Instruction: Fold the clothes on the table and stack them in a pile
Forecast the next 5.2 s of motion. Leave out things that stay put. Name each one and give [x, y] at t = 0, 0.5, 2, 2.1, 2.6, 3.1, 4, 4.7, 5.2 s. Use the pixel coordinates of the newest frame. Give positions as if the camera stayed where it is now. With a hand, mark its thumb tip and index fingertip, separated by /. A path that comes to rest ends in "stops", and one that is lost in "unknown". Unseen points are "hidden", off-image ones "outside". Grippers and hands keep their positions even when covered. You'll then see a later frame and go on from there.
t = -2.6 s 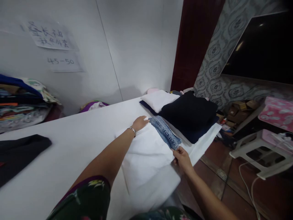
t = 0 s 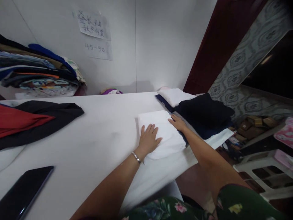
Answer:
white garment with denim trim: [160, 133] [160, 132] [138, 142] [138, 142] [138, 142] [139, 142] [142, 140] [140, 141] [141, 142]
left hand: [161, 138]/[159, 128] [160, 137]/[158, 127] [121, 130]/[115, 126] [121, 130]/[116, 126] [122, 131]/[118, 125] [123, 131]/[118, 126] [124, 130]/[119, 126] [113, 168]/[114, 149] [106, 171]/[112, 150]
right hand: [169, 119]/[170, 115] [170, 120]/[170, 115] [147, 128]/[149, 115] [138, 123]/[141, 110] [139, 123]/[141, 120] [149, 121]/[152, 116] [163, 133]/[163, 127] stops

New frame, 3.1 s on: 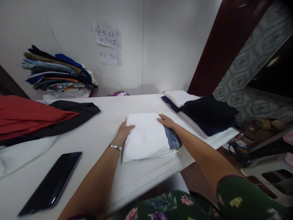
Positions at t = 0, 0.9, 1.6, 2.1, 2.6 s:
left hand: [135, 126]/[130, 122] [136, 125]/[131, 122] [128, 156]/[129, 141] [122, 158]/[127, 142] [144, 126]/[139, 119]
right hand: [157, 119]/[159, 115] [170, 129]/[170, 125] [170, 128]/[169, 124] [171, 129]/[170, 124] [157, 126]/[158, 118]

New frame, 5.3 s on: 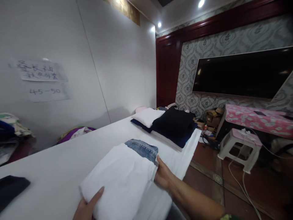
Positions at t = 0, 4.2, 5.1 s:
white garment with denim trim: [123, 178] [147, 114] [149, 115]
left hand: [103, 186]/[98, 186] [102, 189]/[101, 187] [105, 187]/[106, 183]
right hand: [156, 155]/[148, 157] [149, 117]/[152, 110] [129, 180]/[124, 177]

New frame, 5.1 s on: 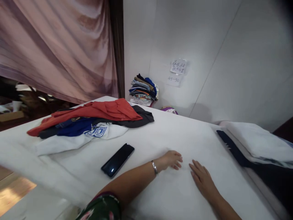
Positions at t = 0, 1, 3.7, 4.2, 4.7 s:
red button-up jacket: [98, 112] [91, 110] [203, 166] [210, 165] [199, 155]
left hand: [183, 158]/[183, 156] [123, 117]/[124, 117] [202, 147]/[194, 141] [195, 124]/[190, 126] [172, 113]/[164, 112]

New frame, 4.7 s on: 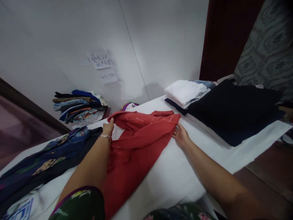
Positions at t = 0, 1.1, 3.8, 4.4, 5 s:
red button-up jacket: [137, 147] [143, 155] [131, 150] [126, 150] [134, 153]
left hand: [114, 117]/[109, 121] [188, 175]/[183, 168] [99, 124]/[87, 125] [134, 170]/[130, 160] [188, 179]/[186, 176]
right hand: [177, 123]/[172, 123] [170, 129]/[169, 125] [153, 103]/[157, 96] [156, 154]/[159, 140] [223, 91]/[220, 85]

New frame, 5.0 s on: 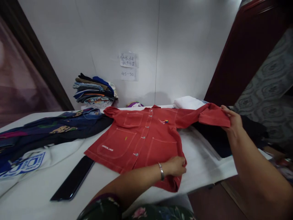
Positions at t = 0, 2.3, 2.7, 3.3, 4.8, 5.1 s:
red button-up jacket: [142, 139] [149, 147] [148, 150] [148, 147] [145, 154] [145, 152]
left hand: [183, 171]/[182, 168] [142, 125]/[149, 117] [145, 135]/[150, 132] [117, 119]/[114, 121] unknown
right hand: [224, 111]/[223, 106] [162, 142]/[162, 137] unknown

